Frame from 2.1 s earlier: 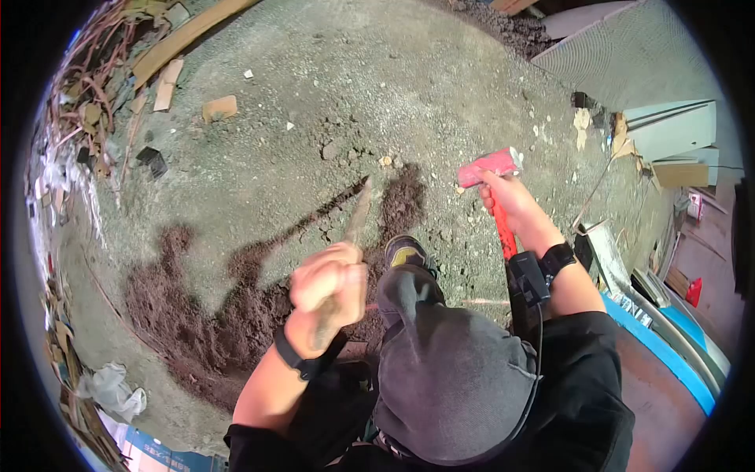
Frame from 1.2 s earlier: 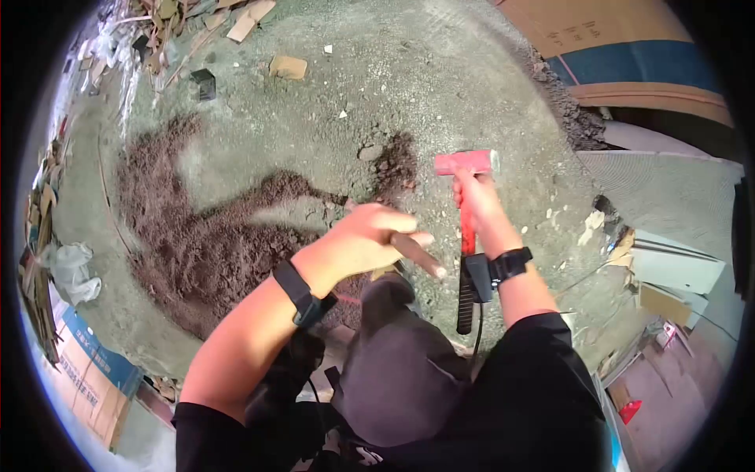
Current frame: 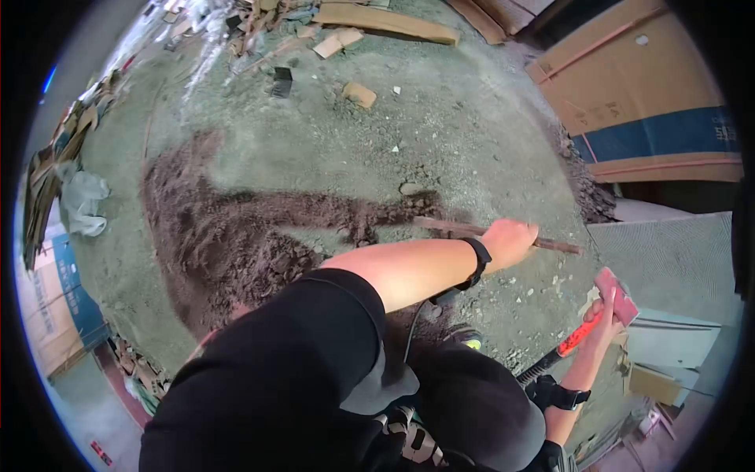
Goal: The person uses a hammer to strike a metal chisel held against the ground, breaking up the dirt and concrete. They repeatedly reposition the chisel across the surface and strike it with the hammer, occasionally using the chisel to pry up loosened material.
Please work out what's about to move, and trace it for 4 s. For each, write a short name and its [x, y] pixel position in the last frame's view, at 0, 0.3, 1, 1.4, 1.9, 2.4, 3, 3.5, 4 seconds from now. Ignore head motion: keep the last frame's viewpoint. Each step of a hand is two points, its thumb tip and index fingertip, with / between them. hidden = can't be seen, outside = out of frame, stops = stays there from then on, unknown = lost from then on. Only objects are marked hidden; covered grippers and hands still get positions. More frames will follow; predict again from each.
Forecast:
red sledgehammer: [616, 296] [598, 300] [598, 305] [587, 305] [618, 308] [621, 319] [624, 309] [601, 298] [610, 294]
rusty metal chisel: [498, 234] [509, 243] [514, 264] [509, 265] [510, 270] [511, 268] [505, 265] stops
left hand: [530, 246]/[525, 237] [537, 254]/[530, 247] [529, 266]/[528, 264] [518, 269]/[518, 266] [521, 277]/[523, 274] [522, 268]/[520, 271] [512, 268]/[515, 265] [513, 266]/[515, 261] [513, 263]/[515, 257]
right hand: [613, 290]/[607, 290] [594, 295]/[590, 290] [597, 302]/[587, 298] [577, 307]/[576, 301] [615, 307]/[609, 296] [597, 321]/[601, 300] [602, 308]/[600, 292] [588, 303]/[590, 288] [596, 293]/[598, 281]

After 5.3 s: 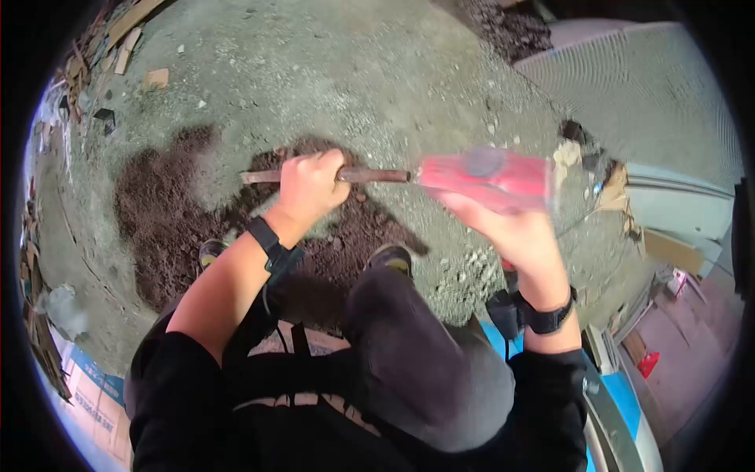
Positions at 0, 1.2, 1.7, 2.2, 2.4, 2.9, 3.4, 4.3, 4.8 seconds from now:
red sledgehammer: [486, 181] [577, 197] [496, 180] [552, 177] [490, 175] [471, 205] [439, 200] [464, 250] [434, 194]
rusty metal chisel: [323, 176] [320, 174] [325, 171] [323, 174] [320, 172] [331, 194] [267, 238] [311, 180] [305, 232]
left hand: [343, 170]/[343, 165] [337, 172]/[337, 164] [341, 165]/[343, 157] [344, 170]/[344, 163] [339, 166]/[342, 154] [354, 203]/[352, 193] [290, 252]/[289, 245] [346, 184]/[335, 182] [331, 228]/[321, 229]
right hand: [452, 204]/[459, 170] [481, 197]/[484, 166] [470, 192]/[469, 169] [508, 172]/[506, 153] [467, 181]/[456, 166] [454, 204]/[453, 201] [422, 208]/[435, 201] [434, 206]/[441, 198] [419, 204]/[425, 196]

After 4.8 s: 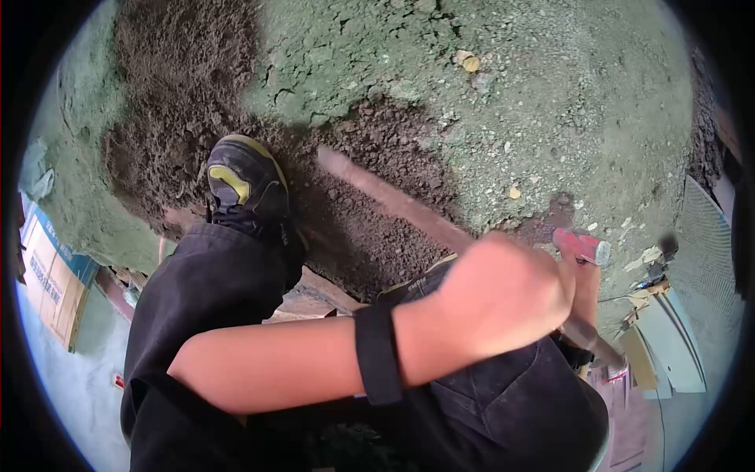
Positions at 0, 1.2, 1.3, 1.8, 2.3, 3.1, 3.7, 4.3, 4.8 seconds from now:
red sledgehammer: [582, 247] [593, 247] [581, 243] hidden hidden hidden [634, 255] [686, 354] [674, 400]
rusty metal chisel: [484, 254] [551, 236] [525, 232] [540, 224] [503, 220] [563, 263] [565, 245] [608, 249] [613, 255]
left hand: [541, 289]/[530, 286] [595, 379]/[588, 355] [589, 360]/[577, 335] [590, 342]/[562, 333] [549, 323]/[523, 318] [592, 362]/[592, 346] [623, 326]/[595, 322] [619, 274]/[634, 274] [613, 265]/[627, 266]
right hand: [562, 244]/[569, 237] [564, 242]/[569, 235] [563, 241]/[568, 234] [565, 239]/[567, 236] [563, 240]/[568, 235] [579, 243]/[576, 243] [605, 254]/[601, 255] [688, 382]/[689, 333] [667, 417]/[673, 363]

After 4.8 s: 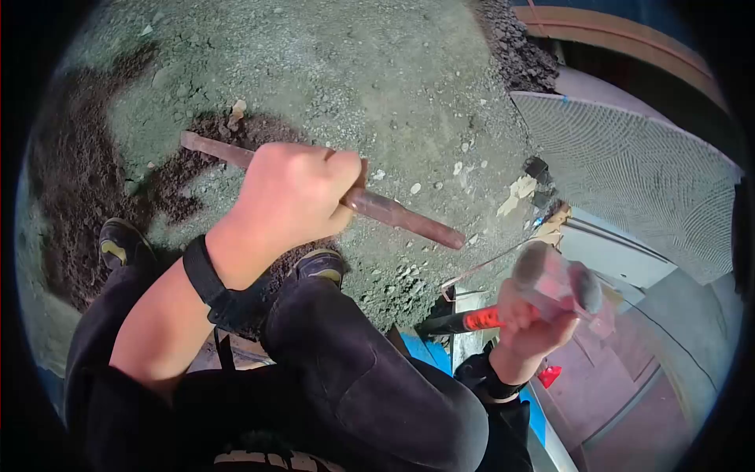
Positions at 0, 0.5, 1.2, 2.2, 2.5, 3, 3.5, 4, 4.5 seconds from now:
red sledgehammer: [562, 287] [496, 247] [457, 215] [415, 270] [399, 269] [539, 269] [489, 226] [491, 219] [543, 226]
rusty metal chisel: [316, 184] [263, 175] [246, 181] [245, 177] [247, 164] [283, 172] [274, 158] [268, 153] [263, 163]
left hand: [334, 193]/[336, 185] [298, 187]/[293, 178] [302, 202]/[292, 194] [292, 216]/[285, 210] [297, 184]/[277, 177] [314, 161]/[306, 164] [300, 156]/[304, 144] [291, 155]/[298, 140] [286, 169]/[289, 155]
right hand: [558, 310]/[529, 251] [479, 267]/[467, 221] [446, 214]/[430, 219] [378, 204]/[384, 209] [371, 210]/[379, 215] [527, 269]/[508, 245] [460, 238]/[466, 190] [447, 254]/[464, 190] [510, 248]/[518, 188]

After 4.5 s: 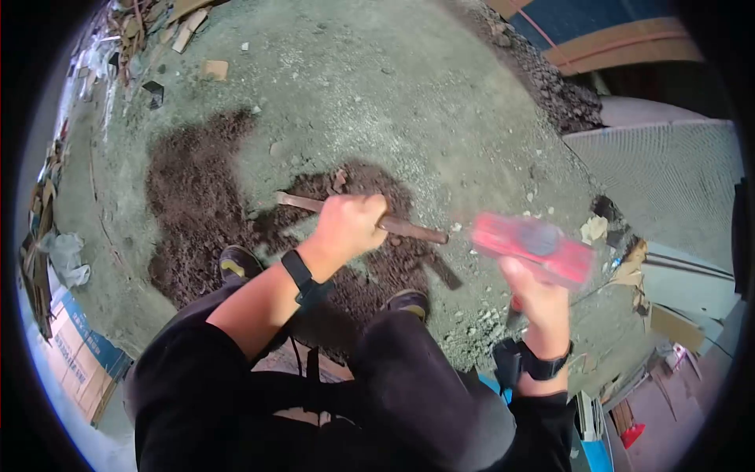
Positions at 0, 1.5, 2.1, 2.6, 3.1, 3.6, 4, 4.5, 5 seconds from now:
red sledgehammer: [532, 248] [561, 250] [631, 289] [490, 250] [551, 242] [496, 227] [492, 241] [563, 247] [578, 245]
left hand: [375, 222]/[376, 212] [372, 210]/[377, 200] [375, 209]/[380, 196] [376, 214]/[377, 207] [378, 208]/[377, 201] [379, 205]/[379, 195] [372, 202]/[375, 190] [380, 218]/[379, 211] [373, 207]/[375, 196]
right hand: [500, 264]/[514, 223] [512, 261]/[518, 230] [611, 297]/[605, 255] [454, 267]/[465, 234] [513, 244]/[520, 220] [472, 235]/[476, 210] [457, 258]/[467, 226] [515, 257]/[524, 230] [550, 241]/[540, 248]

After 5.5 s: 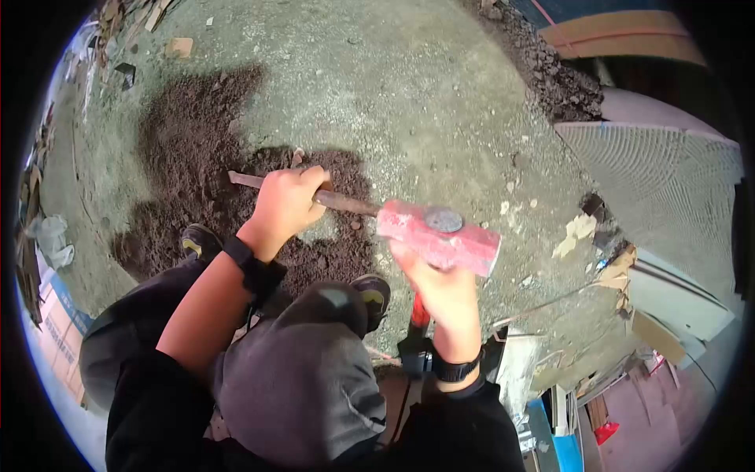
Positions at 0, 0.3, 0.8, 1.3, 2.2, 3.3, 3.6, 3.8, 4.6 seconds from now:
red sledgehammer: [439, 236] [529, 259] [444, 227] [476, 231] [430, 218] [458, 214] [475, 230] stops
rusty metal chisel: [302, 192] [298, 194] [300, 192] [297, 194] [68, 203] [168, 188] [176, 215] [171, 220] [180, 221]
left hand: [320, 196]/[322, 182] [317, 199]/[319, 187] [319, 195]/[322, 182] [312, 196]/[313, 189] [76, 182]/[68, 197] [193, 194]/[187, 184] [203, 229]/[201, 221] [200, 238]/[197, 226] [208, 245]/[205, 230]
right hand: [394, 250]/[406, 222] [422, 257]/[433, 231] [410, 250]/[425, 222] [433, 232]/[441, 211] [407, 236]/[418, 232] [623, 139]/[616, 132] [631, 134]/[625, 124] [634, 130]/[630, 128] [622, 121]/[624, 126]

